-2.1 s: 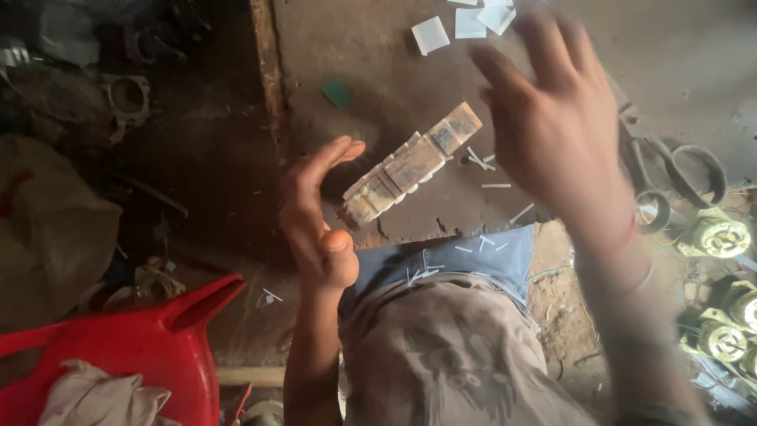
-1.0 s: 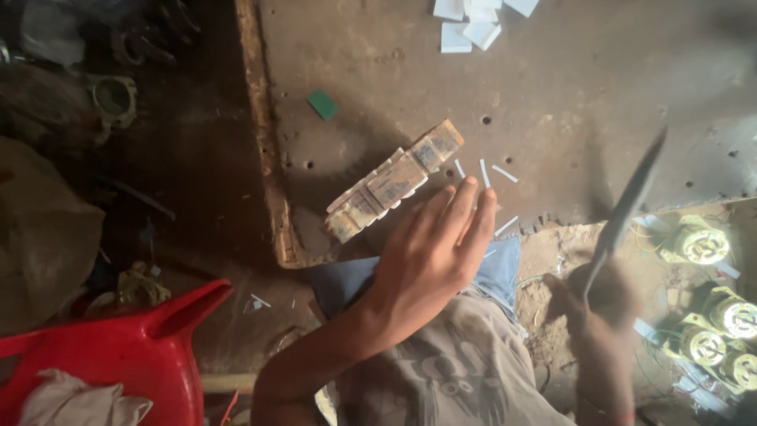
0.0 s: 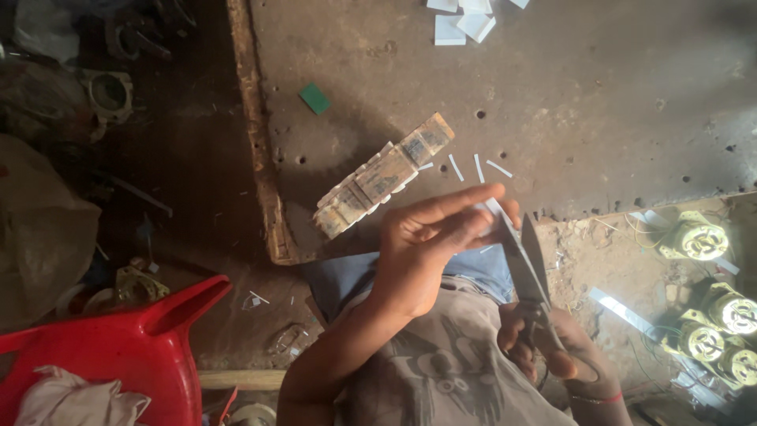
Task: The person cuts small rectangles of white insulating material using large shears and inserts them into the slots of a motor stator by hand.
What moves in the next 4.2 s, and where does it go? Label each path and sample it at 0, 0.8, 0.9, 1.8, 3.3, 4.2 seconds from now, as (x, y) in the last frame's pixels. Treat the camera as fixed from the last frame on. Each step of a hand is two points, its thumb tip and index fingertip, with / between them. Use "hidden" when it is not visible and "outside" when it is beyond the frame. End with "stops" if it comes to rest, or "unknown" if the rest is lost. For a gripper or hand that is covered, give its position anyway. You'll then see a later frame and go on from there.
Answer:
large metal shears: (533, 301) (530, 310) (530, 308) (527, 302) (664, 248) (600, 129)
white insulation piece: (493, 209) (507, 238) (507, 235) (497, 210) (508, 209) (514, 235)
left hand: (479, 219)/(492, 191) (493, 238)/(503, 219) (496, 238)/(506, 219) (488, 212)/(503, 191) (489, 212)/(504, 195) (489, 246)/(496, 231)
right hand: (577, 367)/(510, 338) (551, 362)/(504, 345) (553, 364)/(506, 345) (542, 359)/(500, 333) (593, 242)/(603, 245) (522, 239)/(526, 235)

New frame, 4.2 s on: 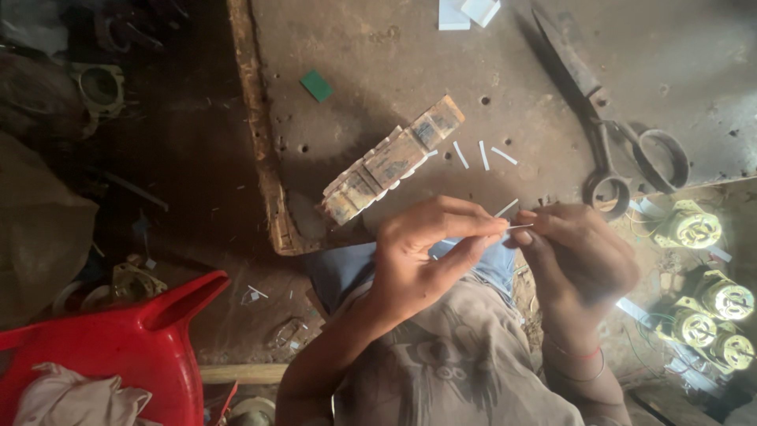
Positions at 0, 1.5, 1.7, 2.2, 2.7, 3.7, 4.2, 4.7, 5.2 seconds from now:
motor stator: (393, 160) (402, 161) (407, 158) (403, 157) (405, 170) (397, 152) (392, 155) (401, 153) (381, 172)
left hand: (489, 238)/(497, 222) (359, 127)/(372, 123) (373, 129)/(389, 128) (371, 137)/(391, 133) (380, 151)/(396, 137) (363, 125)/(377, 107) (358, 118)/(378, 113) (355, 121)/(370, 105) (398, 252)/(390, 231)
right hand: (523, 231)/(526, 226) (434, 185)/(437, 183) (431, 178)/(432, 177) (439, 165)/(451, 168) (405, 194)/(420, 169) (482, 65)/(468, 51) (430, 180)/(445, 175) (487, 127)/(476, 88) (613, 177)/(608, 162)

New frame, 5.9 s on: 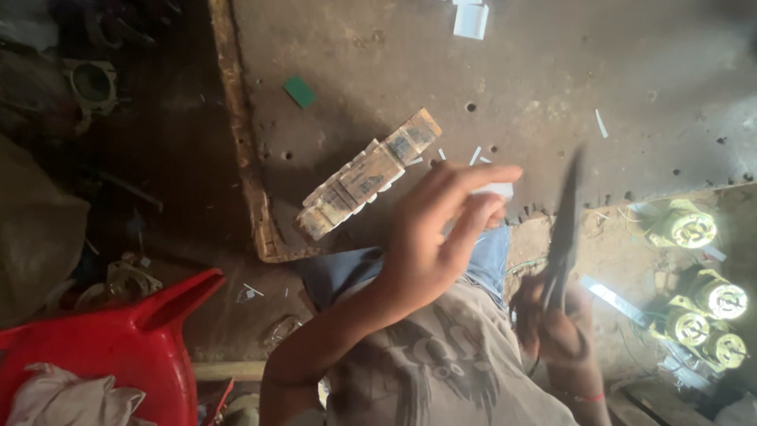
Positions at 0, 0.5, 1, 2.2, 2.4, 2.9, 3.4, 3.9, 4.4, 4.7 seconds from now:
large metal shears: (558, 275) (539, 296) (537, 301) (527, 299) (530, 298) (529, 298) (565, 301) (616, 133) (590, 124) (590, 124)
white insulation piece: (497, 191) (506, 194) (521, 217) (507, 210) (512, 211) (516, 212) (500, 217) (485, 221) (493, 254) (579, 244)
left hand: (485, 206)/(498, 187) (482, 188)/(508, 164) (509, 221)/(517, 209) (495, 213)/(504, 190) (499, 215)/(510, 195) (504, 214)/(518, 195) (513, 227)/(530, 220) (480, 222)/(487, 195) (479, 248)/(480, 237) (475, 245)/(474, 234)
right hand: (560, 314)/(530, 297) (585, 363)/(513, 328) (568, 363)/(516, 332) (542, 355)/(509, 325) (540, 353)/(510, 327) (540, 358)/(509, 323) (574, 356)/(543, 304) (622, 194)/(654, 137) (566, 246)/(565, 242) (576, 241)/(574, 248)

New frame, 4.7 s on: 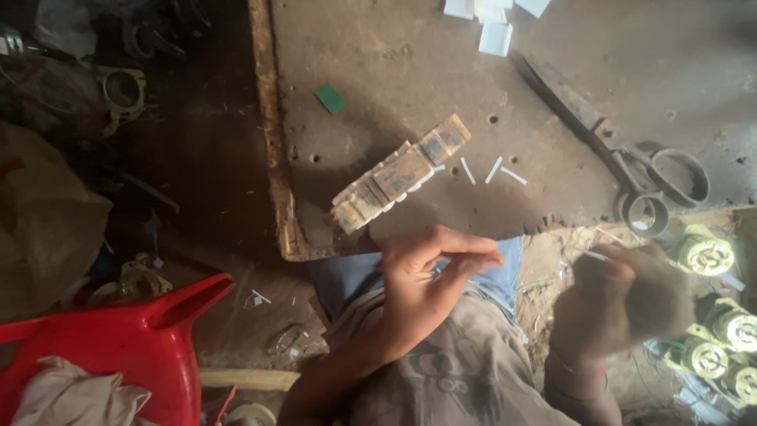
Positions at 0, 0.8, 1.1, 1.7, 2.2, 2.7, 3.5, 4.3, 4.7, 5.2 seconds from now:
large metal shears: (601, 140) (601, 140) (601, 140) (601, 140) (601, 140) (601, 140) (601, 140) (601, 140) (608, 155) (577, 272)
motor stator: (400, 172) (400, 172) (400, 172) (415, 172) (411, 164) (416, 167) (421, 170) (410, 171) (383, 189) (383, 189)
white insulation piece: (594, 254) (495, 267) (459, 236) hidden hidden hidden hidden hidden hidden hidden
white insulation piece: (494, 38) (494, 38) (494, 38) (494, 38) (494, 38) (494, 38) (494, 38) (494, 38) (482, 150) (530, 170)
left hand: (490, 252)/(489, 241) (505, 304)/(499, 274) (449, 307)/(429, 281) (381, 122)/(390, 119) (397, 130)/(411, 121) (403, 140)/(419, 133) (351, 242)/(372, 179) (391, 159)/(368, 141) (503, 201)/(499, 160) (523, 194)/(522, 187)
right hand: (589, 253)/(587, 260) (515, 264)/(516, 258) (468, 242)/(480, 228) (449, 191)/(449, 181) (437, 187)/(451, 186) (459, 165)/(471, 168) (497, 190)/(515, 195) (551, 213)/(546, 188) (636, 208)/(629, 199) (545, 310)/(533, 299)

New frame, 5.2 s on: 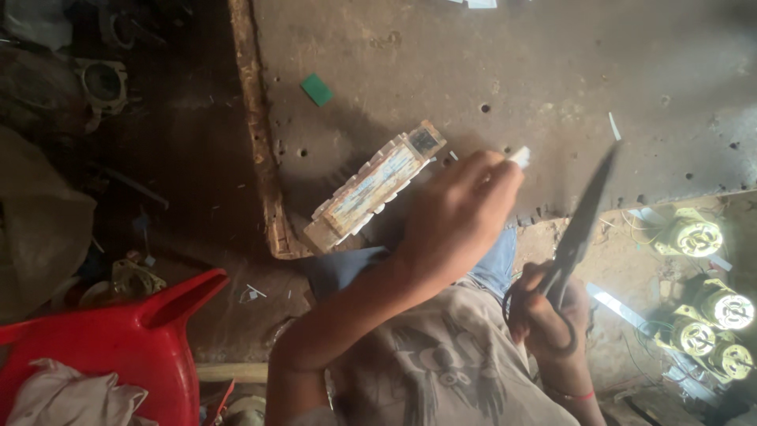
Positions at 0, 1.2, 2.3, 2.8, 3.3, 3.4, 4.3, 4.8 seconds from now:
large metal shears: (568, 258) (535, 299) (535, 298) (537, 297) (652, 209) (656, 131) (629, 119) (629, 119)
white insulation piece: (519, 157) (532, 219) (524, 218) (528, 220) (493, 192) (493, 198) (499, 250) (466, 258)
left hand: (513, 182)/(512, 175) (519, 221)/(530, 204) (512, 221)/(526, 202) (517, 224)/(531, 205) (479, 199)/(500, 176) (481, 207)/(493, 195) (475, 259)/(486, 241) (471, 282)/(459, 257)
right hand: (537, 297)/(525, 287) (509, 348)/(504, 330) (541, 359)/(508, 328) (541, 356)/(509, 325) (587, 229)/(625, 203) (629, 202)/(663, 171) (502, 261)/(507, 252) (470, 272)/(478, 252)

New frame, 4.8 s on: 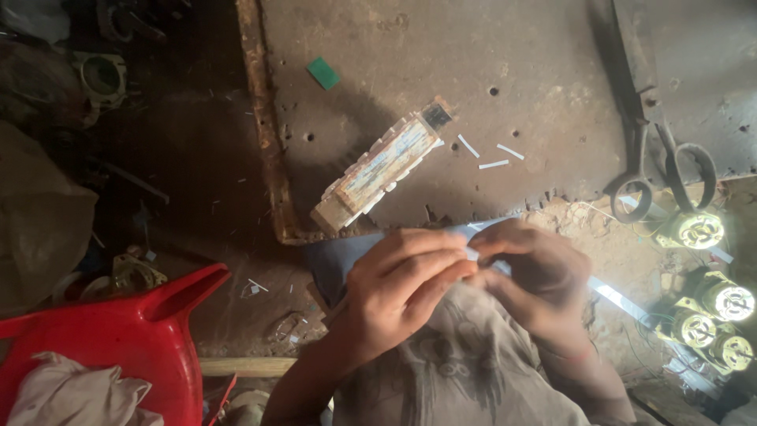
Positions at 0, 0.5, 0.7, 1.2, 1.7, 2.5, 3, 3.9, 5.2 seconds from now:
large metal shears: (648, 111) (648, 111) (648, 111) (648, 111) (648, 111) (657, 98) (631, 219) (543, 291) (549, 296)
white insulation piece: (471, 253) (458, 213) (453, 197) (440, 157) hidden hidden hidden hidden hidden
white insulation piece: hidden hidden hidden hidden hidden (520, 144) (528, 164) (541, 199) (548, 207)
left hand: (476, 278)/(465, 252) (312, 99)/(329, 89) (382, 125)/(395, 109) (384, 135)/(403, 115) (390, 135)/(407, 119) (477, 269)/(491, 247) (529, 187)/(555, 156) (528, 203)/(538, 178) (533, 210)/(545, 190)
right hand: (475, 267)/(483, 247) (451, 166)/(439, 159) (445, 170)/(437, 162) (439, 162)/(457, 157) (481, 135)/(493, 135) (656, 184)/(651, 168) (572, 277)/(597, 253) (552, 353)/(511, 324) (551, 355)/(517, 323)

